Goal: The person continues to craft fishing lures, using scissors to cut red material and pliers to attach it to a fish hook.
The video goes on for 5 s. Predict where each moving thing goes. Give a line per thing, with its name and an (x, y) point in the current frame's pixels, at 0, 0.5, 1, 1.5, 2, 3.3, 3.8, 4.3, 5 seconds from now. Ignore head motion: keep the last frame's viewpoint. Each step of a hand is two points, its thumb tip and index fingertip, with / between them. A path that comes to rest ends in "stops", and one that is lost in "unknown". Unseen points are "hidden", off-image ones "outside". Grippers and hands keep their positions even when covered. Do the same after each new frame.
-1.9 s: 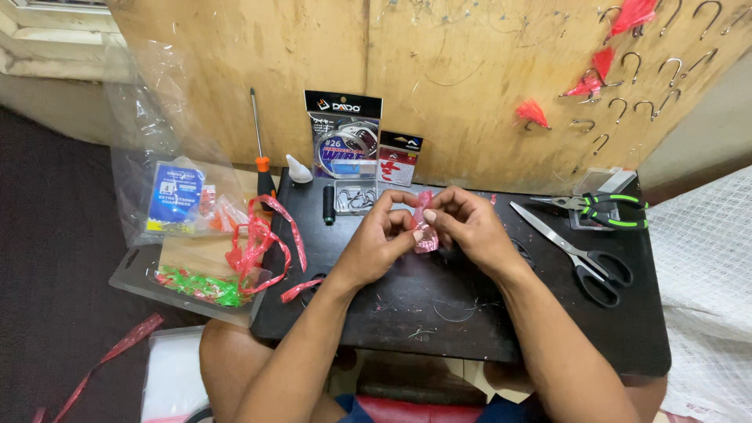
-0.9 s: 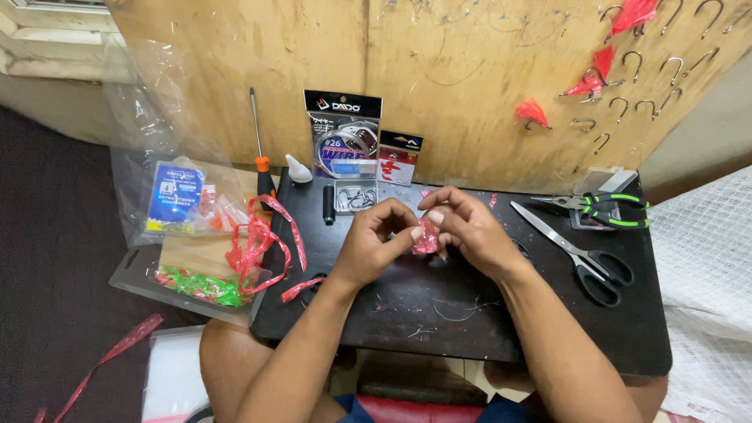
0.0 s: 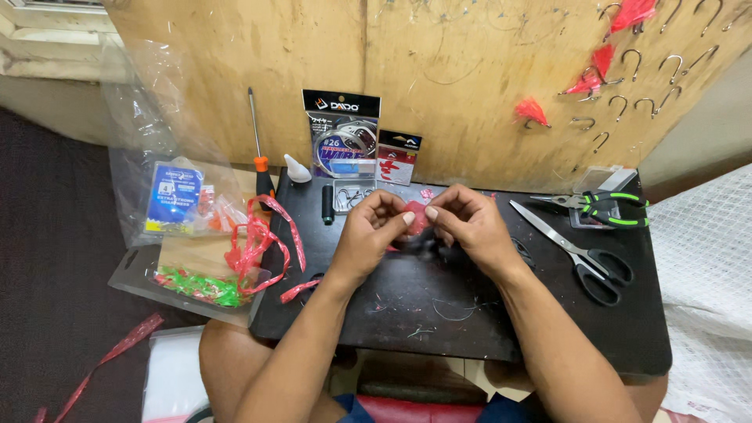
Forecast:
small red plastic ribbon piece: (417, 219) (421, 213) (426, 204) (418, 213) (415, 219) (415, 222) (410, 220) (416, 221) (418, 223)
right hand: (427, 211)/(427, 208) (433, 204)/(434, 200) (441, 197)/(444, 192) (427, 205)/(429, 201) (425, 211)/(427, 204) (423, 216)/(424, 207) stops

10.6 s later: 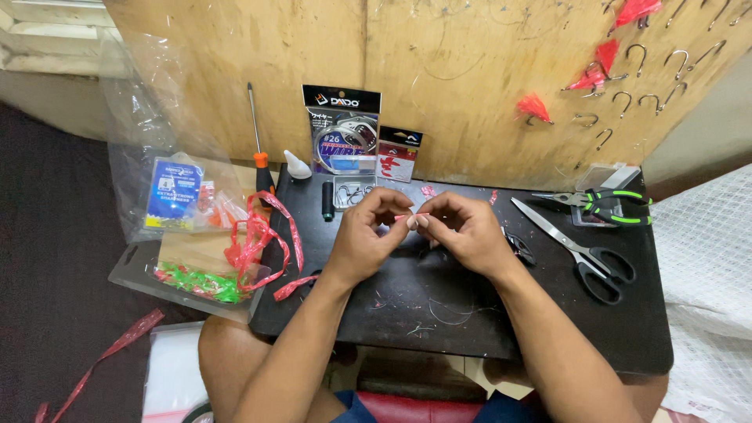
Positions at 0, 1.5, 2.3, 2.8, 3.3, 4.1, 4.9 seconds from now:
small red plastic ribbon piece: (408, 217) (417, 210) (400, 198) (318, 167) (325, 170) (373, 182) (420, 200)
metal fish hook: hidden hidden hidden hidden hidden (398, 203) (423, 215)
left hand: (415, 221)/(411, 204) (407, 213)/(416, 213) (394, 199)/(397, 200) (313, 172)/(313, 168) (320, 174)/(319, 172) (368, 188)/(367, 183) (411, 201)/(412, 197)
right hand: (420, 219)/(416, 215) (426, 208)/(426, 211) (411, 195)/(413, 198) (368, 193)/(364, 184) (360, 193)/(355, 185) (406, 204)/(408, 198) (428, 211)/(428, 207)

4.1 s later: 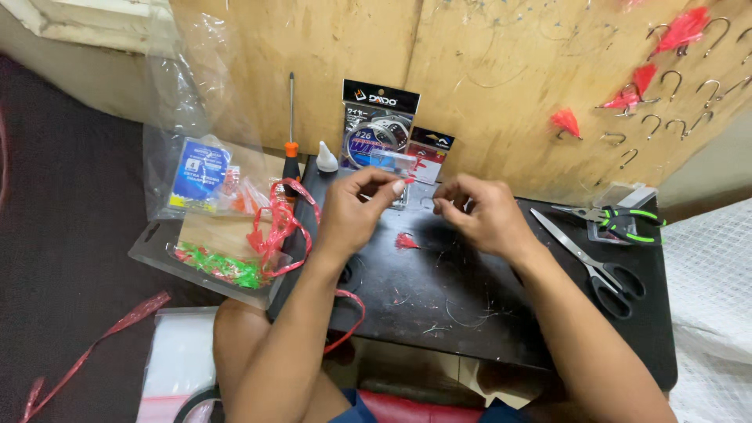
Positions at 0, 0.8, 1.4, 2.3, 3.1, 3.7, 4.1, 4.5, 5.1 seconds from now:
small red plastic ribbon piece: (409, 180) (450, 202) (452, 220) (444, 227) (446, 224) (450, 231) (449, 228) (447, 230) (448, 224)
metal fish hook: (428, 203) (453, 216) (455, 228) (443, 231) hidden hidden (441, 237) (438, 239) hidden
left hand: (404, 185)/(402, 181) (442, 202)/(442, 198) (444, 223)/(447, 218) (434, 227)/(451, 223) (444, 228)/(445, 218) (445, 235)/(446, 221) (444, 227)/(445, 225) stops
right hand: (436, 205)/(438, 199) (459, 213)/(458, 209) (461, 223)/(461, 219) (458, 230)/(460, 228) (450, 226)/(448, 223) (463, 223)/(453, 230) (466, 222)/(456, 232) (464, 223)/(453, 230) (463, 221)/(456, 224)

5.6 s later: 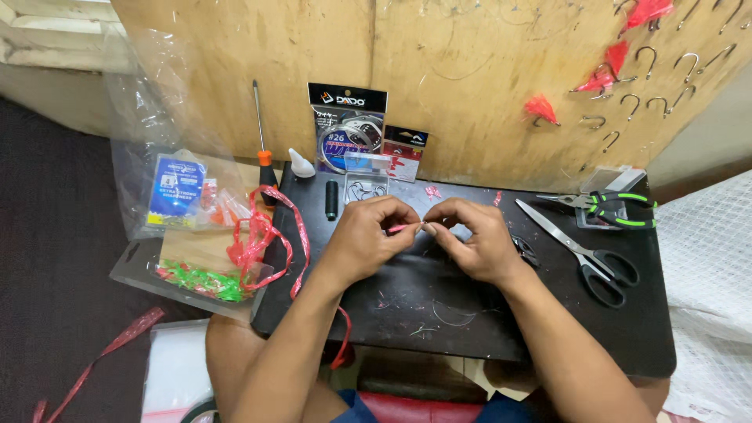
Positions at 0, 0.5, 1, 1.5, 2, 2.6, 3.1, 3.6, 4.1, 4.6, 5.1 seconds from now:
small red plastic ribbon piece: (401, 228) (406, 234) (416, 236) (414, 241) (400, 230) (419, 233) (419, 225) (411, 205) (405, 201) (409, 210) (439, 249)
thin clear fishing line: (451, 322) (451, 322) (451, 322) (451, 322) (451, 322) (451, 322) (451, 322) (451, 322) (451, 322) (454, 313) (456, 251)
left hand: (420, 228)/(417, 222) (420, 239)/(418, 232) (414, 233)/(416, 234) (408, 245)/(409, 239) (416, 233)/(415, 229) (413, 234)/(414, 230) (417, 227)/(416, 221) (408, 211)/(407, 204) (403, 204)/(402, 200) (405, 214)/(406, 211) (434, 252)/(433, 248)
right hand: (429, 224)/(427, 217) (426, 237)/(430, 230) (424, 237)/(424, 235) (417, 243)/(415, 242) (423, 236)/(422, 224) (429, 232)/(417, 231) (432, 221)/(425, 223) (484, 201)/(486, 195) (488, 320)/(492, 290) (452, 315)/(461, 310) (460, 236)/(461, 232)

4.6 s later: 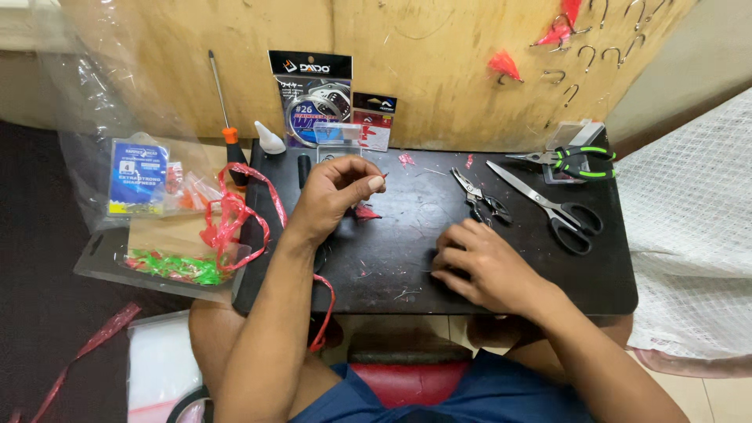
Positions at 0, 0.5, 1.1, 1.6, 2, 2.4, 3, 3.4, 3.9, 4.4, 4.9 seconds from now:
small red plastic ribbon piece: (384, 176) (417, 211) (395, 168) (392, 168) (386, 162) (384, 163) (382, 160) (396, 174) (393, 185) (394, 182) (388, 177)
thin clear fishing line: (436, 273) (433, 210) (431, 225) (429, 237) (427, 247) (424, 251) (424, 254) (424, 251) (423, 250) (422, 251) (414, 253)
left hand: (380, 180)/(382, 177) (411, 214)/(411, 210) (389, 175)/(391, 170) (388, 175)/(389, 171) (382, 168)/(383, 164) (381, 168)/(383, 169) (378, 166)/(380, 166) (395, 179)/(393, 176) (390, 180)/(393, 180) (391, 177)/(395, 175) (359, 162)/(361, 166)
right hand: (434, 275)/(442, 270) (436, 197)/(436, 193) (478, 156)/(483, 164) (465, 122)/(452, 126) (419, 162)/(416, 149) (407, 173)/(411, 170) (403, 174)/(402, 174) (404, 170)/(401, 165) (399, 181)/(397, 178) (400, 179)/(397, 179) (408, 173)/(407, 174)

